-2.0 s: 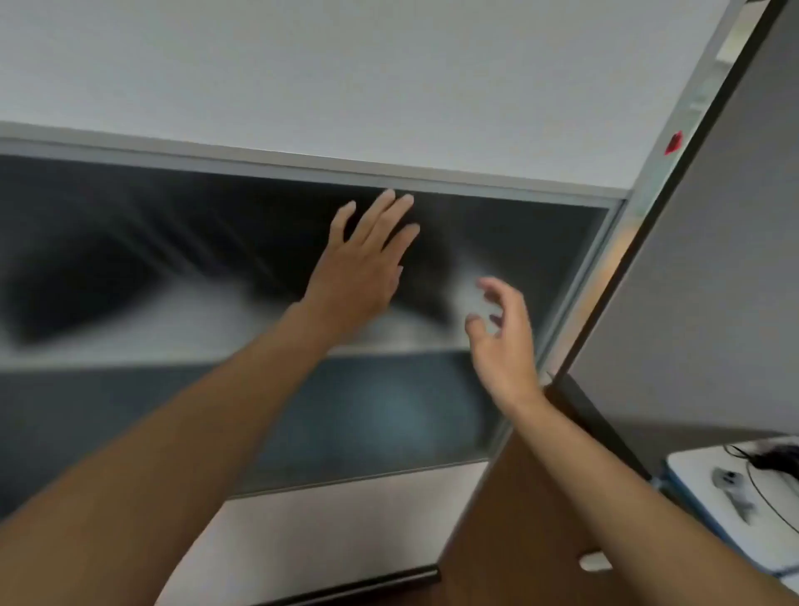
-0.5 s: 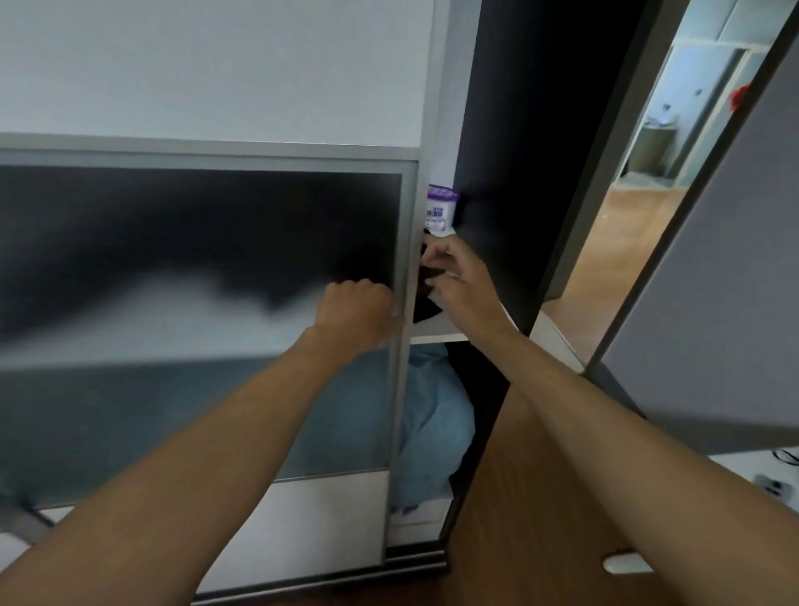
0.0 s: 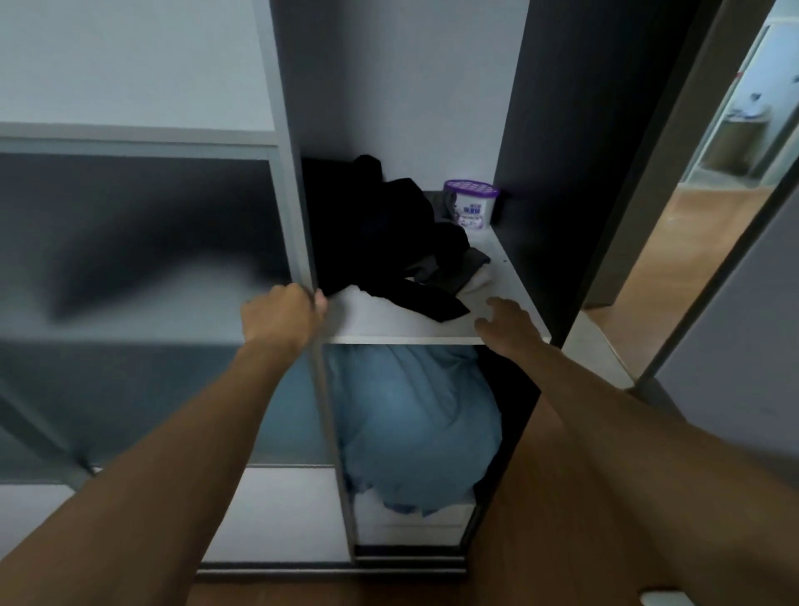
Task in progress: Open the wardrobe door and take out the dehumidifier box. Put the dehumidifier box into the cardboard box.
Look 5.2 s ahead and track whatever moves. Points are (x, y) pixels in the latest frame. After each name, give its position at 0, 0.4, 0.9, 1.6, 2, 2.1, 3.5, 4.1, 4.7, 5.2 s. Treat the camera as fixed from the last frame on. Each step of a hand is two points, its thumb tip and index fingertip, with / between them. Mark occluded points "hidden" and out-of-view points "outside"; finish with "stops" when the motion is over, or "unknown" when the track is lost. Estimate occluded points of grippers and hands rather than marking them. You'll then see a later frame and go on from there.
sliding wardrobe door with frosted glass panel: (137, 312) (63, 321) (36, 329) (157, 305) stops
white dehumidifier box with purple lid: (471, 204) (471, 204) (471, 204) (471, 204) (471, 204) (471, 204) (453, 166) (250, 384) outside hidden
left hand: (319, 291)/(300, 304) (242, 327)/(232, 327) (267, 354)/(265, 359) (376, 191)/(388, 185) (440, 178)/(444, 171) (445, 178)/(448, 174) (429, 149)/(446, 160) (167, 368)/(183, 376) unknown
right hand: (478, 318)/(491, 300) (477, 328)/(489, 322) (452, 315)/(454, 313) (445, 207)/(434, 202) (482, 197)/(479, 200) (485, 196)/(481, 204) (478, 147)/(474, 163) (289, 340)/(268, 350) outside unknown

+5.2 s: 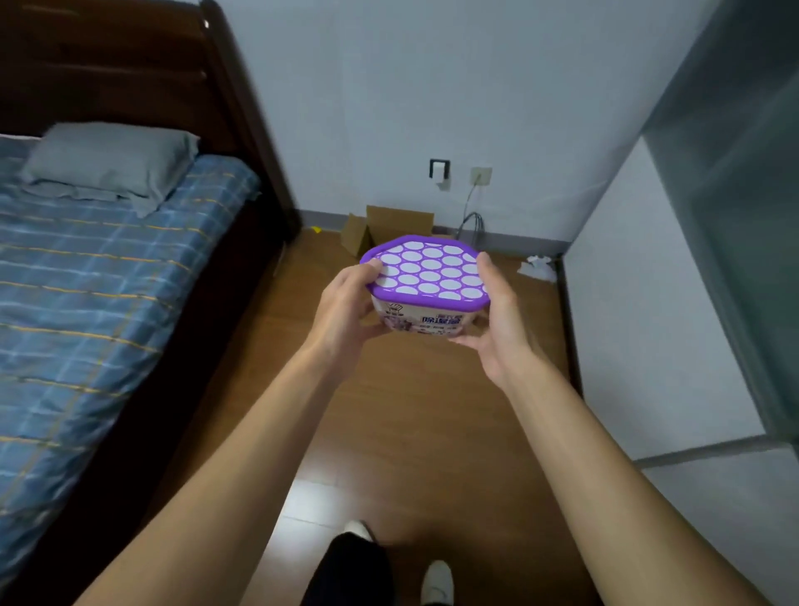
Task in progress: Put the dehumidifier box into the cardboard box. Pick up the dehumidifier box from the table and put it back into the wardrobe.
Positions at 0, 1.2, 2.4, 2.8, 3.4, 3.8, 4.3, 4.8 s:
white dehumidifier box with purple lid: (428, 284) (384, 136) (394, 261) (394, 259) (394, 259) (394, 259) (394, 259) hidden
left hand: (384, 266)/(385, 271) (364, 127)/(368, 131) (390, 253)/(387, 258) (387, 243)/(384, 246) (346, 170)/(350, 167) (308, 245)/(310, 238) (330, 413)/(323, 402) outside
right hand: (475, 255)/(461, 268) (402, 136)/(404, 143) (400, 255)/(403, 260) (401, 241)/(403, 246) (369, 161)/(365, 160) (328, 193)/(323, 195) (307, 304)/(315, 306) (242, 425)/(250, 423)

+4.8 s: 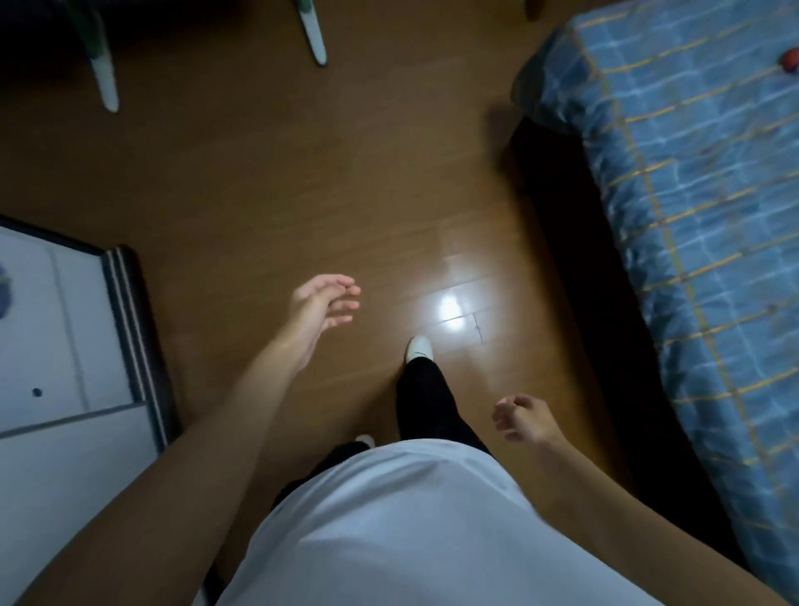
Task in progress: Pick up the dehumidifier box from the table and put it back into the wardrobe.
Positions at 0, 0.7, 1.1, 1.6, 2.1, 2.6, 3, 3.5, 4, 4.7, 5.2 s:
left hand: (341, 292)/(353, 287) (258, 245)/(269, 247) outside outside outside outside outside outside outside outside outside
right hand: (504, 407)/(497, 414) (379, 69)/(372, 73) (404, 63)/(397, 70) outside outside outside outside outside outside outside outside

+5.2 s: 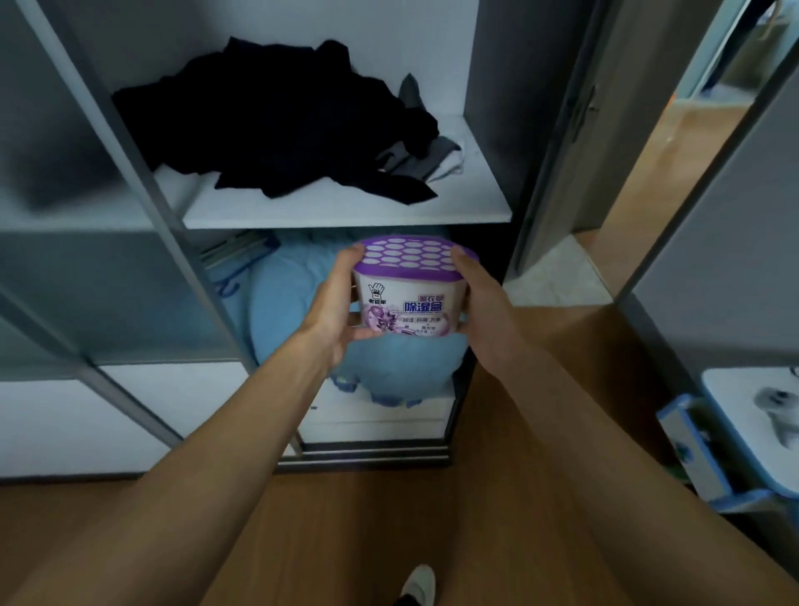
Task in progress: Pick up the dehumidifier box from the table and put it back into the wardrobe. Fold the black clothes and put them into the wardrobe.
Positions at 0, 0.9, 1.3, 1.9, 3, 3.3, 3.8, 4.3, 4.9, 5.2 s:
sliding wardrobe door with frosted glass panel: (87, 250) (87, 250) (87, 250) (87, 250) (87, 250) (87, 250) outside outside outside outside
white dehumidifier box with purple lid: (409, 286) (442, 46) (451, 72) (450, 98) stops
black trousers: (175, 119) (175, 119) (175, 119) (175, 119) (175, 119) (175, 119) (175, 119) (175, 119) (136, 164) (181, 223)
left hand: (362, 249)/(391, 273) (408, 2)/(425, 20) (438, 44)/(443, 58) (442, 78)/(433, 95) (343, 61)/(345, 56) (200, 122)/(199, 129) (141, 140)/(124, 147) (51, 141)/(28, 149) outside (132, 140)/(91, 149)
right hand: (447, 256)/(437, 261) (459, 13)/(461, 25) (455, 52)/(460, 60) (461, 85)/(450, 107) (396, 87)/(388, 76) (332, 114)/(317, 109) (263, 97)/(253, 93) (157, 114)/(149, 104) (117, 155)/(89, 156) (147, 215)/(127, 222)

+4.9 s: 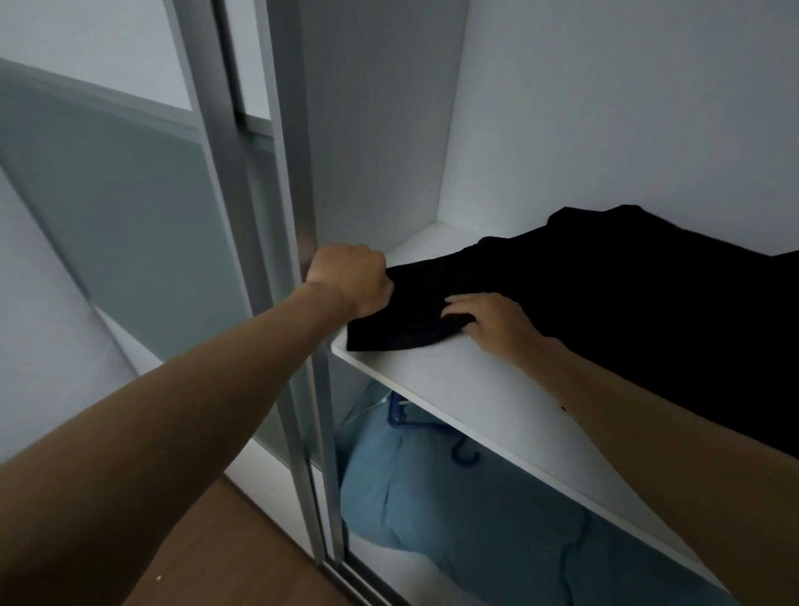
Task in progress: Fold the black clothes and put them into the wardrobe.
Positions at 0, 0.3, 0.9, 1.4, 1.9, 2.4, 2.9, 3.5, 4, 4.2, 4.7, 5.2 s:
sliding wardrobe door with frosted glass panel: (256, 250) (234, 542) stops
black trousers: (449, 290) (473, 380) (475, 483) outside outside hidden hidden hidden hidden hidden hidden hidden
left hand: (385, 273)/(362, 279) (511, 331)/(444, 299) (489, 385)/(477, 366) outside outside outside outside outside outside outside outside outside
right hand: (473, 324)/(443, 312) (492, 443)/(462, 437) (501, 533)/(496, 543) outside outside outside outside unknown

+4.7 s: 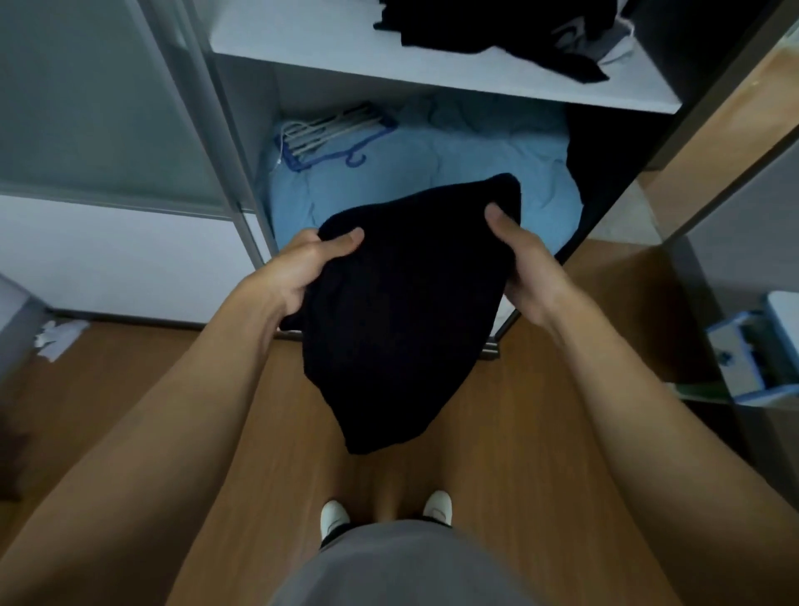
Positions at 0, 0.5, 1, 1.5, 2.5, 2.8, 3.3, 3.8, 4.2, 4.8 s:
black trousers: (402, 310) (433, 347) (415, 328) (404, 326) (410, 359) (413, 357) (413, 345) (415, 322) (434, 293) (434, 321)
left hand: (364, 234)/(372, 244) (371, 286)/(372, 282) (368, 279)/(379, 277) (366, 257)/(376, 264) (364, 299)/(371, 302) (374, 288)/(354, 270) (364, 305)/(368, 285) (402, 312)/(393, 276) (418, 242)/(412, 234) (393, 269)/(390, 262)
right hand: (484, 210)/(462, 224) (491, 243)/(468, 261) (472, 289)/(460, 283) (473, 270)/(460, 266) (456, 317)/(464, 316) (456, 332)/(459, 305) (473, 313)/(451, 304) (484, 273)/(463, 266) (471, 293)/(467, 288) (506, 241)/(484, 249)

